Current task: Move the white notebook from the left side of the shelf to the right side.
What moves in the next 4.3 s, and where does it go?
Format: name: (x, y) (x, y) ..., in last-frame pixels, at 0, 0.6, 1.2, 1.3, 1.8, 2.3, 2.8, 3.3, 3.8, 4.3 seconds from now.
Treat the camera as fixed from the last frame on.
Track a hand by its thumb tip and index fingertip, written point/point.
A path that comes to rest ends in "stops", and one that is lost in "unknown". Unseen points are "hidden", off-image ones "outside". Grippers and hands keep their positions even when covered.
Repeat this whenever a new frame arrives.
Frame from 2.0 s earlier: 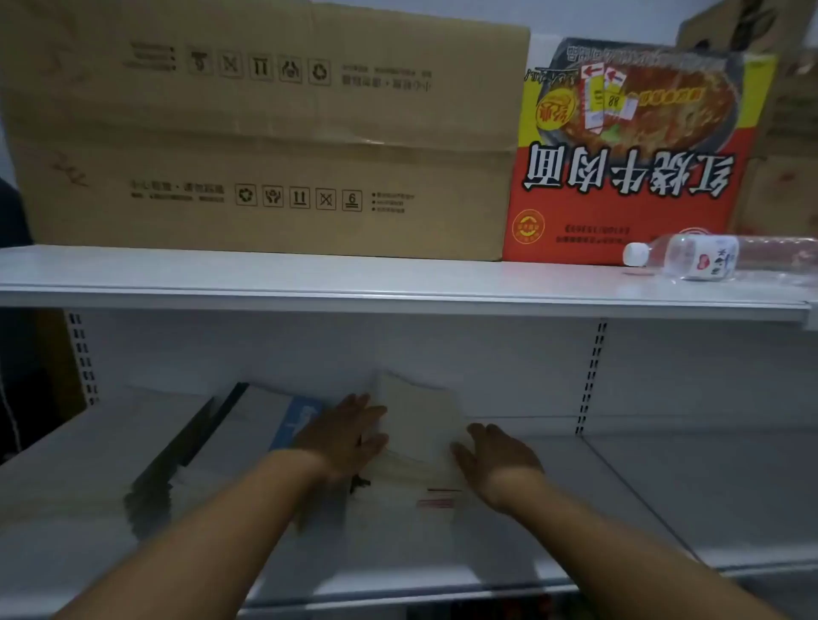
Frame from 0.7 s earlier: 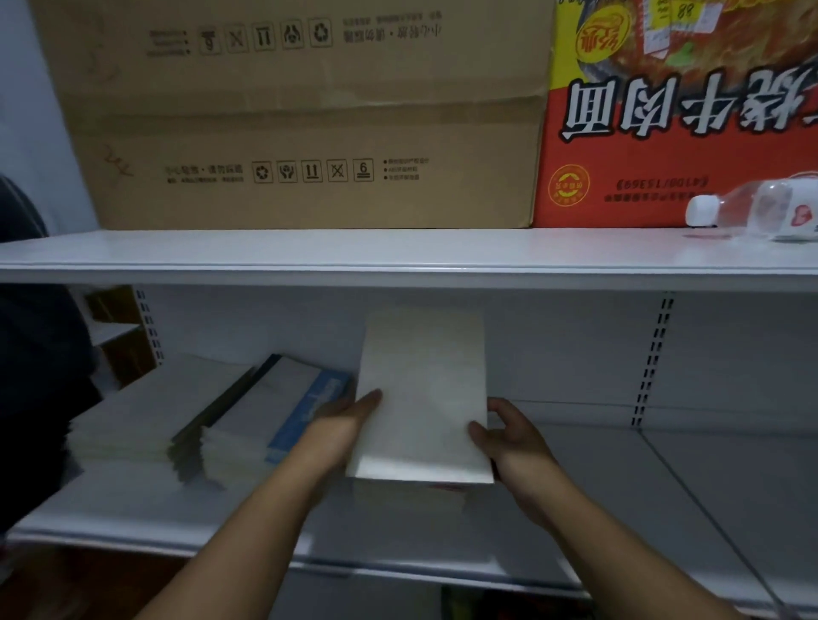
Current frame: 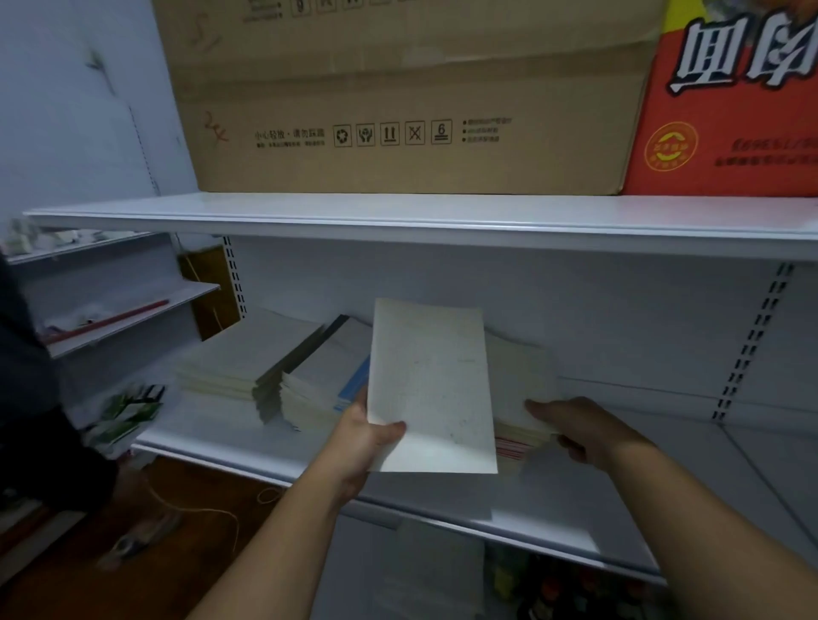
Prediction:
bunch of white notebooks: (431, 386) (479, 380) (434, 400) (429, 400) (446, 381) (465, 389) (572, 419) outside outside outside
left hand: (412, 429)/(401, 388) (422, 408)/(415, 381) (411, 455)/(402, 407) (406, 454)/(396, 406) (404, 429)/(392, 388) (441, 441)/(432, 392) (545, 473)/(543, 410) outside outside outside
right hand: (523, 404)/(532, 417) (554, 408)/(549, 410) (518, 399)/(530, 418) (523, 403)/(526, 417) (569, 395)/(559, 394) (514, 417)/(529, 391) (626, 439)/(622, 424) outside outside outside

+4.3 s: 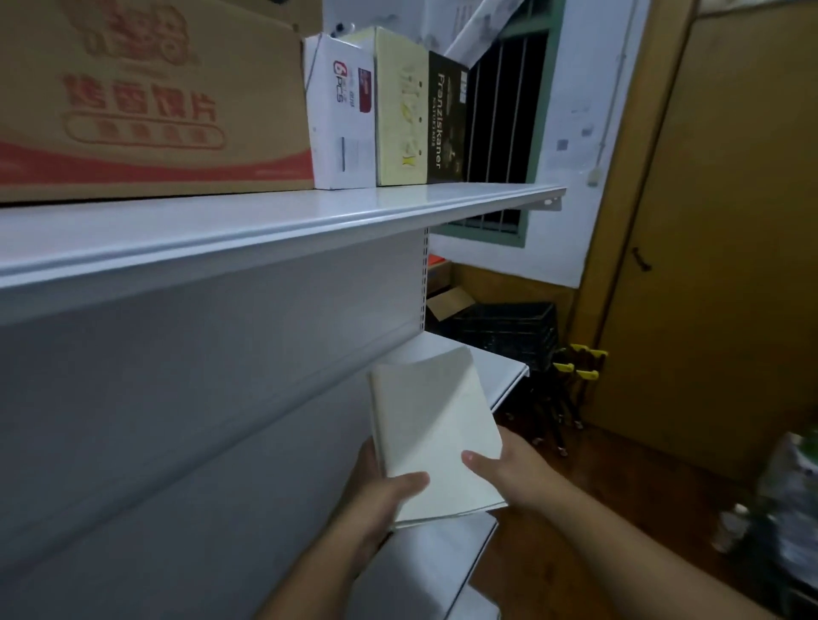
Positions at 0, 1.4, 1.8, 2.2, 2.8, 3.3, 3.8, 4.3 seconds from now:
bunch of white notebooks: (435, 435) (438, 356) (447, 351) (447, 351) hidden hidden hidden hidden
left hand: (428, 486)/(420, 442) (439, 351)/(417, 353) (407, 357)/(378, 340) (335, 418)/(285, 401) unknown
right hand: (460, 454)/(459, 433) (474, 353)/(476, 365) (423, 345)/(402, 326) (366, 431)/(329, 406) outside unknown

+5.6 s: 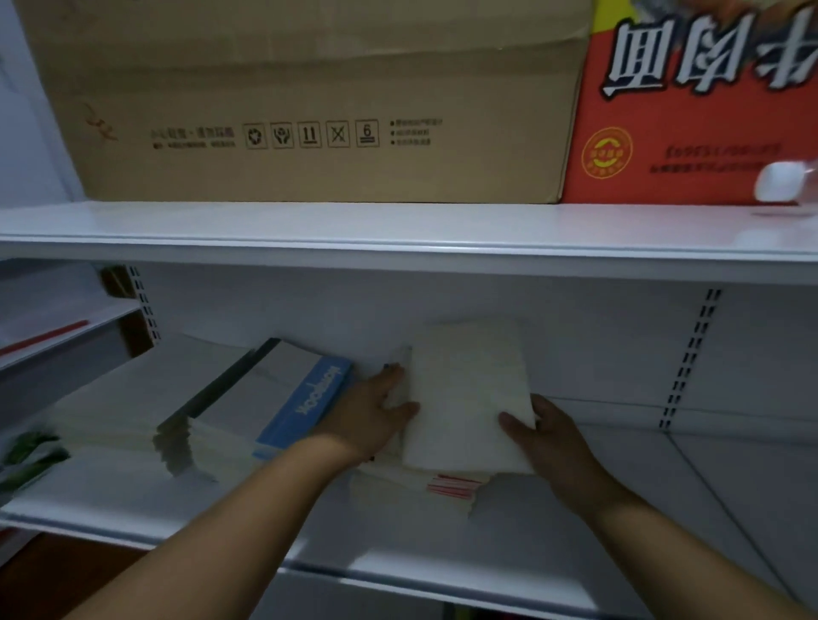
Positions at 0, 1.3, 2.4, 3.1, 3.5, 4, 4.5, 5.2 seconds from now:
bunch of white notebooks: (468, 396) (418, 390) (380, 396) (380, 396) (384, 391) (357, 400) (392, 403) (611, 502)
left hand: (416, 395)/(400, 356) (373, 419)/(366, 376) (365, 462)/(342, 392) (364, 456)/(342, 391) (368, 448)/(353, 401) (346, 464)/(330, 401) (364, 471)/(358, 402) (566, 576)/(573, 492)
right hand: (498, 415)/(498, 401) (519, 426)/(516, 417) (457, 424)/(479, 441) (548, 411)/(542, 403) (431, 413)/(421, 415) (451, 434)/(467, 444) (469, 395)/(460, 397) (679, 547)/(664, 513)

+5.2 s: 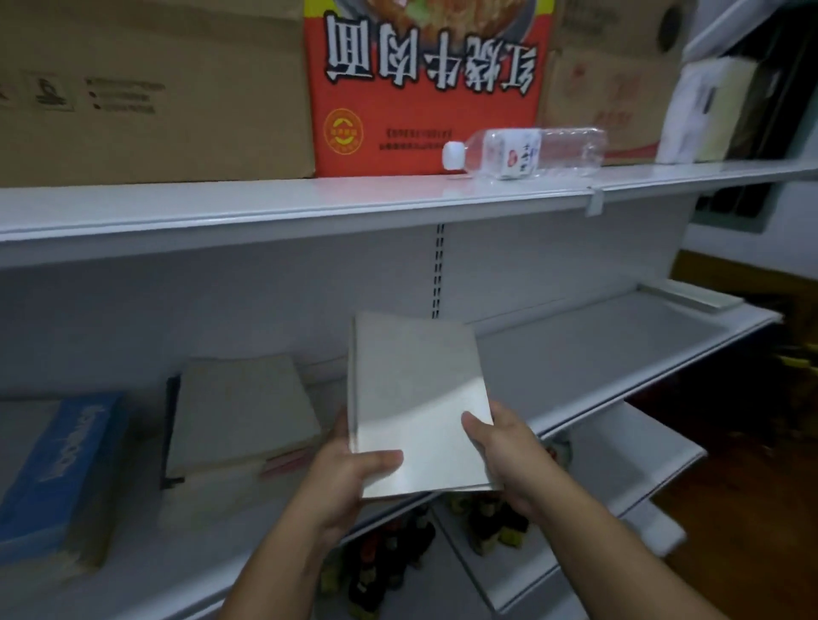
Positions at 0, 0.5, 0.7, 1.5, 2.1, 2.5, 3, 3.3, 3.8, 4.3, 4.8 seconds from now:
bunch of white notebooks: (419, 404) (624, 395) (696, 396) (769, 366) (737, 339) (730, 327) (691, 309) (670, 315) (644, 318) (639, 307) (639, 307)
left hand: (403, 469)/(394, 410) (702, 446)/(668, 389) (783, 436)/(759, 388) (783, 349)/(767, 335) (748, 310)/(746, 313) (759, 298)/(753, 300) (708, 288)/(721, 292) (692, 292)/(701, 299) (687, 294)/(703, 296) (701, 280)/(669, 269) (683, 324)/(643, 310)
right hand: (463, 413)/(451, 396) (740, 405)/(724, 390) outside/(805, 396) outside (816, 312)/(804, 310) outside/(803, 296) (758, 277)/(748, 275) (735, 279)/(726, 277) (719, 288)/(717, 294) (717, 292)/(685, 283) (682, 334)/(651, 319)

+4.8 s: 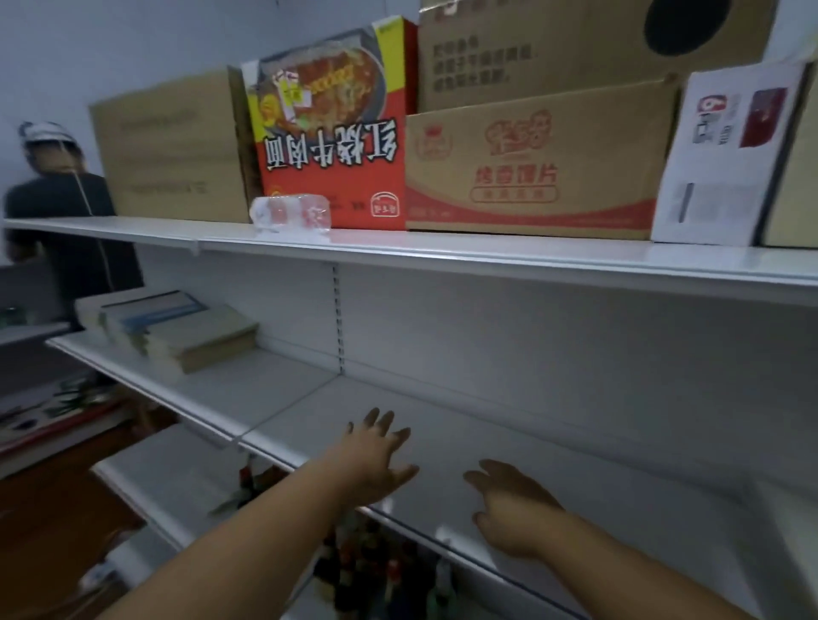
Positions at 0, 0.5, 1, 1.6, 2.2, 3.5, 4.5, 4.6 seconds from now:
bunch of white notebooks: (202, 329) (202, 329) (202, 329) (202, 329) (202, 329) (182, 311) (177, 313) (174, 314)
left hand: (418, 463)/(409, 418) (236, 432)/(242, 397) (188, 389)/(193, 362) (159, 374)/(169, 352) (145, 347)/(160, 324) (155, 304)/(166, 299) (141, 315)/(151, 294) (143, 318)/(153, 295)
right hand: (469, 504)/(460, 457) (297, 457)/(303, 425) (242, 398)/(248, 375) (227, 383)/(237, 365) (192, 350)/(210, 350) (180, 309)/(177, 311) (218, 328)/(226, 329) (219, 321)/(228, 319)

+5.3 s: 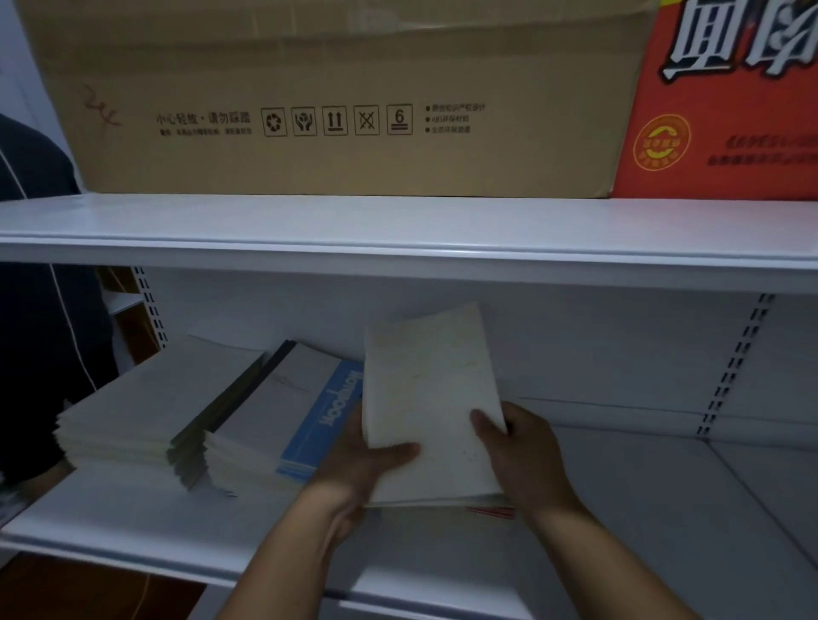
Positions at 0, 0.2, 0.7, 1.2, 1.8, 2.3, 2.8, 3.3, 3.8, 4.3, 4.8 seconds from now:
bunch of white notebooks: (432, 407) (425, 422) (425, 424) (446, 414) (458, 439) (721, 527) outside outside outside outside outside
left hand: (421, 447)/(403, 397) (409, 465)/(398, 406) (400, 474)/(379, 409) (408, 437)/(397, 403) (438, 493)/(430, 424) (690, 575)/(677, 491) outside outside outside outside outside
right hand: (474, 411)/(468, 418) (480, 409)/(489, 407) (560, 438)/(552, 430) (505, 423)/(497, 417) (496, 451)/(493, 431) (791, 565)/(800, 532) outside unknown

